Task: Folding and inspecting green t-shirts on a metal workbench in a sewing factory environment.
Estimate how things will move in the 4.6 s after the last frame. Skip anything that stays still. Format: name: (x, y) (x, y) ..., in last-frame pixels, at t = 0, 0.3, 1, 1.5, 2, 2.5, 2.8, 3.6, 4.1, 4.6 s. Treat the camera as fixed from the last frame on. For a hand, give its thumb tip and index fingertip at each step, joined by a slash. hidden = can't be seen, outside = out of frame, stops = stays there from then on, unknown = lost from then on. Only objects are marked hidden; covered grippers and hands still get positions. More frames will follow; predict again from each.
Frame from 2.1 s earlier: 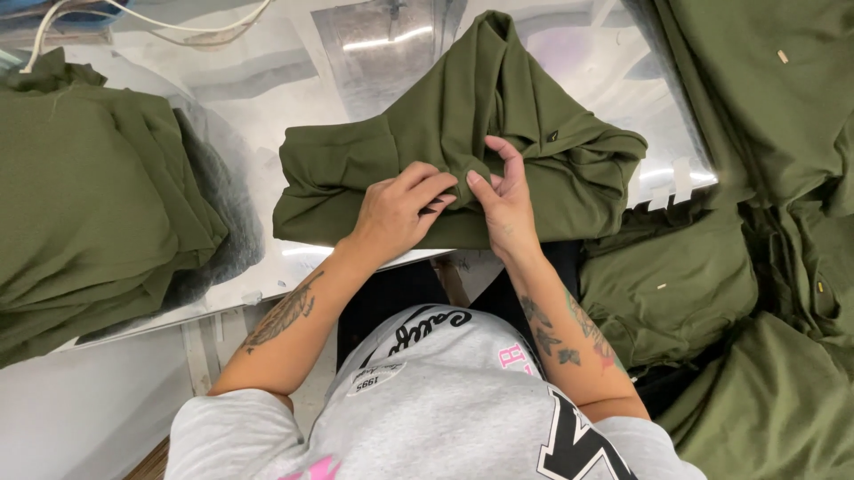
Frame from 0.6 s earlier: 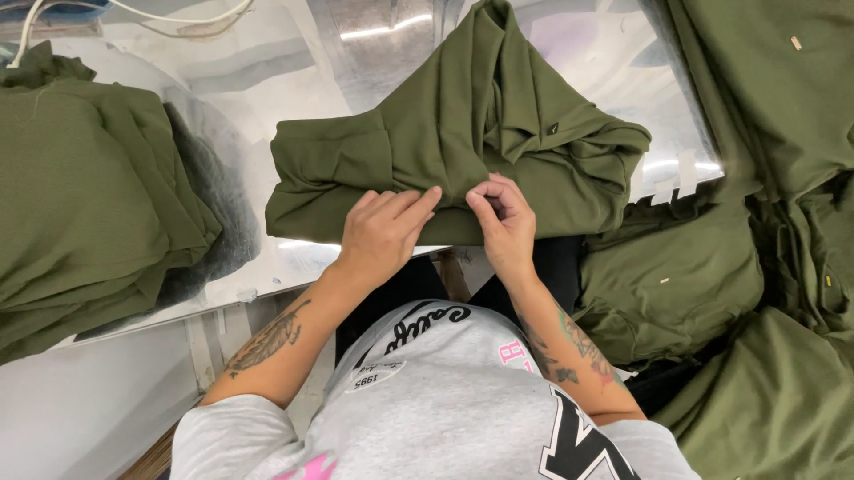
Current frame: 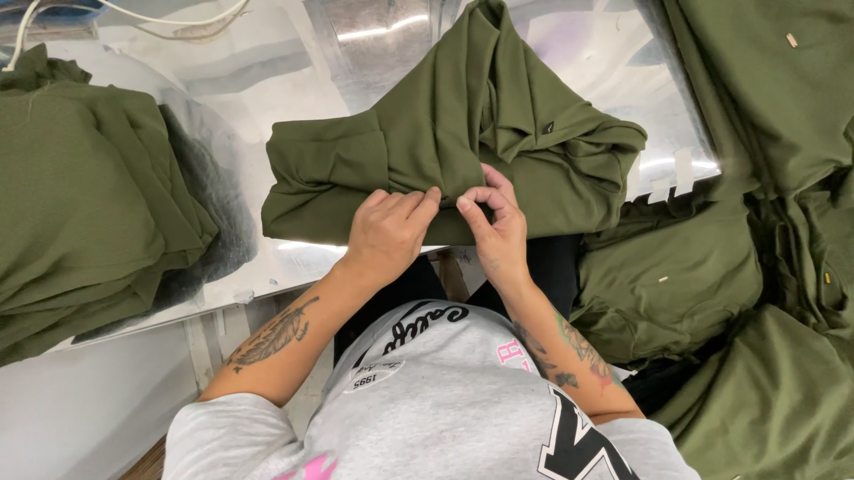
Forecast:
small black thread snips: (442, 201) (444, 202) (419, 203) (411, 194) (397, 175) (426, 210) (419, 192) (423, 193) (425, 200) (427, 207)
left hand: (427, 207)/(437, 198) (428, 206)/(437, 199) (435, 204)/(439, 184) (436, 194)/(436, 173) (421, 172)/(421, 162) (433, 188)/(433, 181) (429, 187)/(426, 187) (420, 196)/(418, 179) (420, 194)/(420, 182) (442, 200)/(442, 179)
right hand: (463, 201)/(465, 204) (458, 204)/(461, 208) (451, 193)/(468, 146) (451, 173)/(494, 111) (455, 174)/(480, 121) (455, 169)/(481, 116) (453, 168)/(484, 112) (441, 169)/(475, 114) (442, 167)/(471, 118) (452, 168)/(475, 121)

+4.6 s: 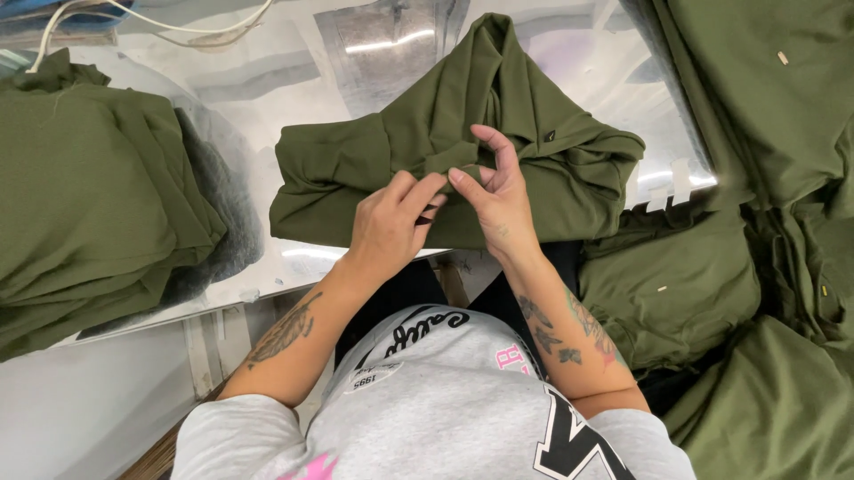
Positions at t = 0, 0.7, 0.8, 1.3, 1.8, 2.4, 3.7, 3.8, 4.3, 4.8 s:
olive green t-shirt: (456, 149) (465, 156) (471, 155) (435, 139) (439, 165) (421, 162) (399, 160) (406, 158) (415, 157) (406, 159)
small black thread snips: (430, 211) (428, 197) (413, 186) (338, 139) (352, 111) (369, 78) (325, 69) (325, 66) (361, 79) (318, 76)
left hand: (444, 204)/(444, 183) (439, 204)/(444, 182) (413, 173)/(419, 162) (344, 138)/(342, 109) (340, 87)/(342, 66) (379, 79)/(370, 61) (340, 69)/(320, 58) (341, 65)/(321, 60) (379, 86)/(366, 65) (343, 82)/(346, 73)
right hand: (454, 173)/(476, 129) (494, 175)/(489, 183) (492, 180)/(488, 194) (487, 190)/(491, 178) (504, 161)/(520, 144) (501, 148)/(520, 147) (510, 147)/(512, 155) (534, 142)/(528, 151) (489, 151)/(514, 152) (524, 148)/(536, 142)

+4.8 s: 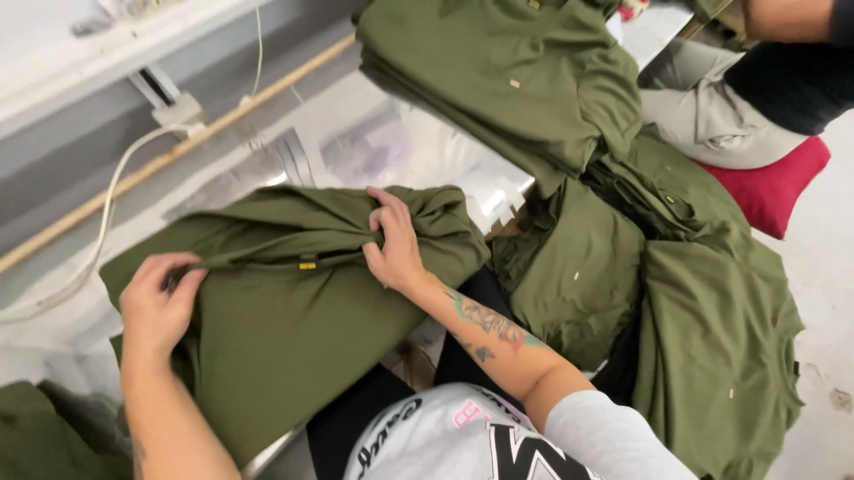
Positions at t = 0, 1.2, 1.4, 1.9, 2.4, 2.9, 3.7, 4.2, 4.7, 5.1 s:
olive green t-shirt: (287, 300) (314, 301) (309, 301) (285, 308) (302, 298) stops
small black thread snips: (175, 277) (160, 281) (158, 281) (162, 278) (258, 272) (261, 269) (281, 264) stops
left hand: (201, 269)/(200, 262) (163, 266)/(162, 278) (165, 267)/(168, 283) (175, 268)/(160, 259) (268, 269)/(262, 257) (275, 261)/(277, 253) (267, 268)/(280, 253) stops
right hand: (374, 239)/(378, 231) (365, 204)/(380, 216) (374, 194)/(389, 214) (316, 259)/(333, 233) (300, 250)/(291, 242) (300, 256)/(293, 250) (299, 262)/(298, 260) stops

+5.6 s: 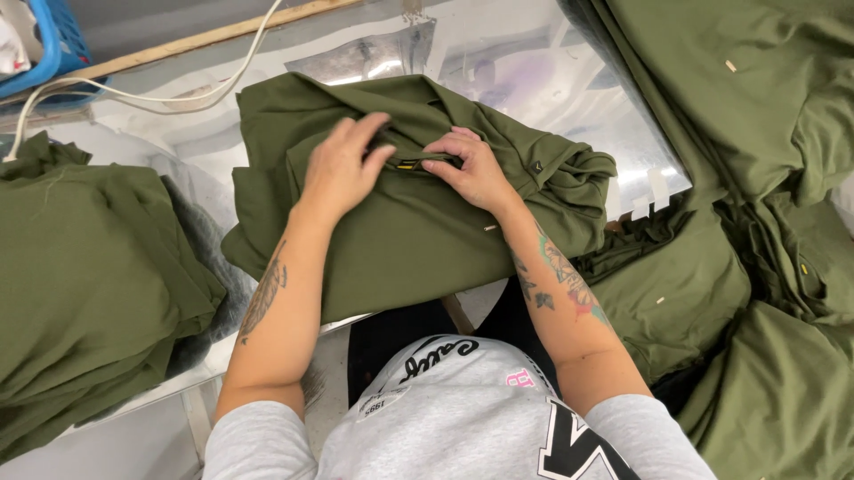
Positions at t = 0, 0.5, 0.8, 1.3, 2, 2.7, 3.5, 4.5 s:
small black thread snips: (375, 144) (360, 134) (348, 138) (438, 189) (362, 132) (461, 179) (474, 183) (469, 180)
left hand: (385, 148)/(382, 118) (374, 136)/(349, 117) (347, 147)/(341, 135) (448, 180)/(451, 177) (357, 151)/(356, 134) (482, 180)/(488, 159) (461, 187)/(471, 168) (461, 182)/(464, 176)
right hand: (425, 162)/(423, 154) (468, 194)/(486, 175) (478, 181)/(486, 173) (472, 190)/(475, 185) (509, 163)/(523, 138) (509, 172)/(498, 155) (481, 186)/(482, 176) (480, 188)/(480, 177)

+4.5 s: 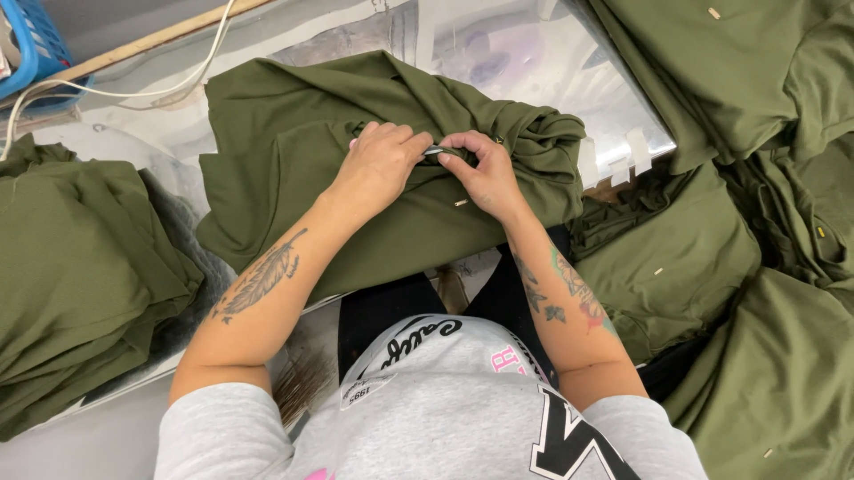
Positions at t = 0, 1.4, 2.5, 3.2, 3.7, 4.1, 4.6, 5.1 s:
olive green t-shirt: (380, 176) (378, 175) (378, 176) (384, 180) (384, 180) (381, 182) (589, 313) outside
small black thread snips: (431, 151) (409, 144) (417, 163) (336, 195) hidden hidden hidden hidden
left hand: (422, 154)/(426, 147) (418, 147)/(421, 138) (425, 161)/(427, 150) (350, 188)/(351, 175) (401, 252)/(396, 211) (350, 283)/(350, 263) (303, 176)/(349, 136) outside
right hand: (440, 158)/(440, 147) (445, 158)/(446, 148) (439, 163)/(443, 155) (452, 182)/(476, 147) (511, 176)/(539, 150) (551, 200)/(534, 202) outside outside

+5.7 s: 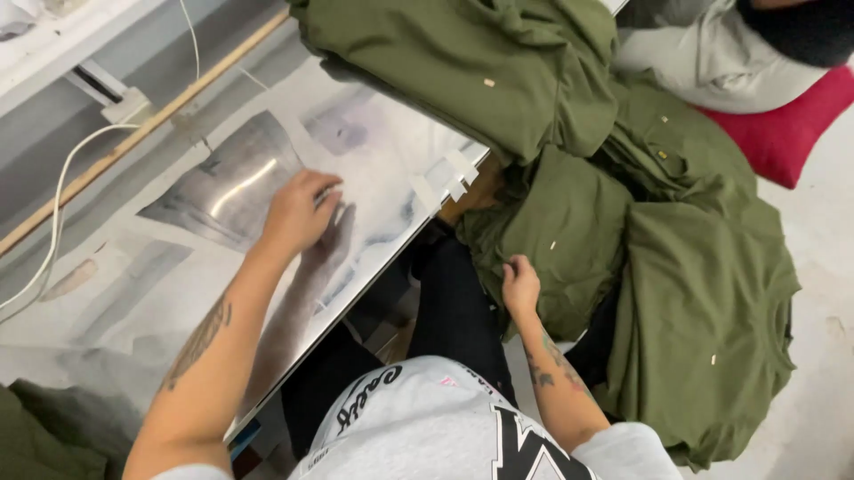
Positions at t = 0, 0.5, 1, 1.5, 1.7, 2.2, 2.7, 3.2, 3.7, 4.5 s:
olive green t-shirt: (550, 243) (601, 281) (447, 157) (220, 252) (220, 252) (220, 252) (220, 252) (220, 252) (220, 252) (270, 274)
small black thread snips: (324, 195) hidden hidden hidden (44, 224) (105, 240) (157, 254) (202, 267) (220, 288) (198, 242)
left hand: (338, 197)/(340, 182) (529, 269)/(535, 202) (222, 209)/(236, 163) (148, 342)/(134, 317) (44, 228)/(50, 210) outside (158, 317)/(163, 300) (207, 263)/(197, 250) (226, 283)/(217, 272) (202, 234)/(193, 224)
right hand: (506, 264)/(511, 258) (673, 210)/(679, 198) (828, 46)/(810, 2) (377, 341)/(390, 343) (354, 329)/(366, 328) (324, 302)/(335, 298) (363, 345)/(368, 333) (328, 268)/(313, 261) (296, 220)/(305, 194) (293, 188)/(291, 194)

